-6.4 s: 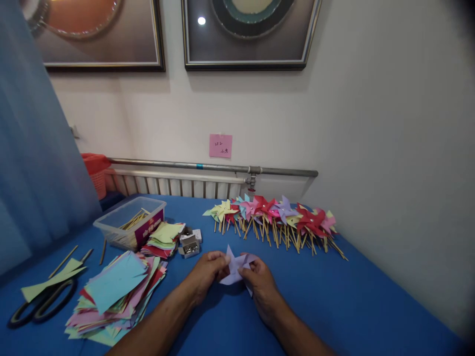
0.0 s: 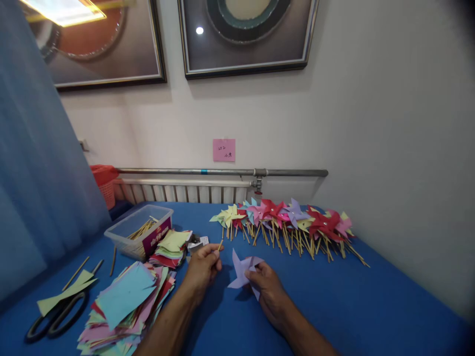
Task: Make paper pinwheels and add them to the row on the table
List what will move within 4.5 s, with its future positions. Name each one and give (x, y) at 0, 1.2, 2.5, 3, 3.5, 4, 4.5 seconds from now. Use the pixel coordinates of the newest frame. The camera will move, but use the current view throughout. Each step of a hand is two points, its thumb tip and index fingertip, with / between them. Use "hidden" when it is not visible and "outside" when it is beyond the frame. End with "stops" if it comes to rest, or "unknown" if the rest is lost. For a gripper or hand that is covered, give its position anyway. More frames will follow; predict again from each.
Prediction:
thin wooden stick: (217, 252) (229, 273) hidden hidden hidden hidden hidden
left hand: (223, 249)/(222, 249) (237, 272)/(232, 278) (233, 280)/(232, 284) stops

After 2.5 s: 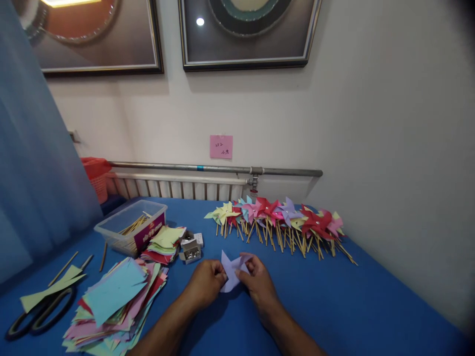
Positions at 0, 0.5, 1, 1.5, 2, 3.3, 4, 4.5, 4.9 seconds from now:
left hand: (226, 276)/(225, 281) (224, 275)/(225, 280) (223, 275)/(225, 279) (223, 274)/(224, 279) (224, 274)/(225, 278) (224, 274)/(224, 278) (223, 276)/(226, 281) (224, 276)/(226, 280) (212, 262)/(209, 266)

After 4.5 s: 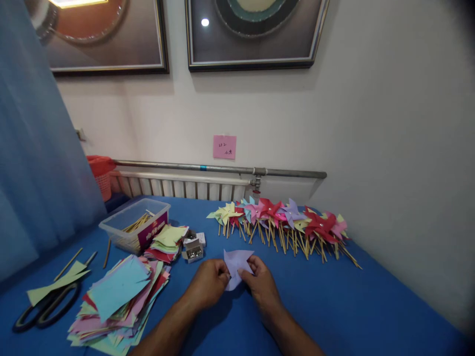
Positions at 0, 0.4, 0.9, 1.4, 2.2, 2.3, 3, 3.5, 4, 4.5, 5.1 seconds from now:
purple paper pinwheel: (237, 267) (238, 267) (234, 271) (234, 272) (231, 289) (231, 289) (229, 269) (234, 271) stops
thin wooden stick: hidden (210, 255) (213, 255) (218, 257) (219, 270) (219, 270) (213, 250) (219, 255) stops
left hand: (226, 276)/(228, 280) (215, 261)/(212, 266) (223, 257)/(223, 262) (225, 258)/(227, 267) (226, 288)/(223, 287) (228, 289)/(225, 289) (228, 269)/(226, 269) (235, 271)/(232, 274) stops
right hand: (237, 268)/(239, 258) (239, 267)/(240, 255) (234, 272)/(235, 257) (234, 273)/(234, 259) (231, 290)/(225, 270) (230, 290)/(226, 268) (242, 262)/(232, 267) (235, 267)/(231, 271) (236, 266)/(233, 268) (238, 263)/(233, 267) (235, 265)/(234, 273)

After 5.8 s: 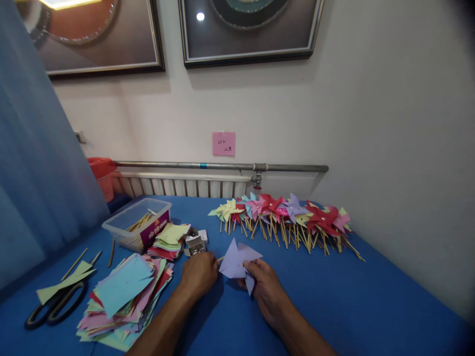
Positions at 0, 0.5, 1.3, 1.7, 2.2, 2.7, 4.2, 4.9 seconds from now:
thin wooden stick: (219, 259) (217, 268) (212, 287) (212, 287) (212, 287) (212, 287) (212, 287) hidden
left hand: (217, 261)/(214, 269) (227, 255)/(230, 259) (223, 267)/(231, 262) (227, 266)/(231, 266) (231, 268)/(229, 272) (230, 267)/(229, 271) (231, 268)/(234, 271) (232, 271)/(233, 276)
right hand: (242, 257)/(246, 267) (242, 258)/(244, 264) (242, 260)/(244, 264) (239, 262)/(242, 265) (236, 264)/(239, 267) (234, 266)/(237, 266) (236, 263)/(236, 264) (236, 266)/(240, 271)

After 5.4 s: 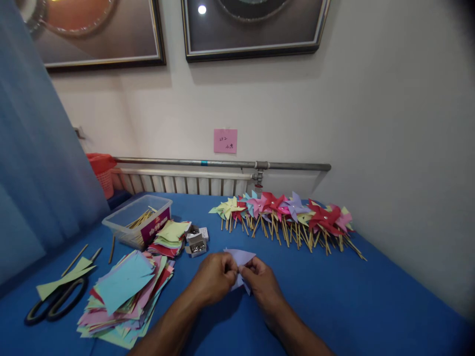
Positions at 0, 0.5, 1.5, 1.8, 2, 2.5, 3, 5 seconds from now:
purple paper pinwheel: (239, 266) (239, 267) (239, 262) (240, 260) (239, 260) (238, 263) (235, 268) (245, 257)
left hand: (233, 273)/(234, 276) (235, 276)/(234, 276) (239, 267)/(235, 251) (243, 276)/(236, 248) (242, 275)/(238, 252) (241, 272)/(239, 256) (239, 257)/(237, 258) (235, 267)/(239, 273)
right hand: (238, 266)/(239, 266) (237, 266)/(237, 265) (242, 258)/(244, 259) (242, 258)/(245, 261) (241, 259)/(242, 259) (239, 261)/(241, 257) (236, 263)/(237, 257) (245, 255)/(245, 260)

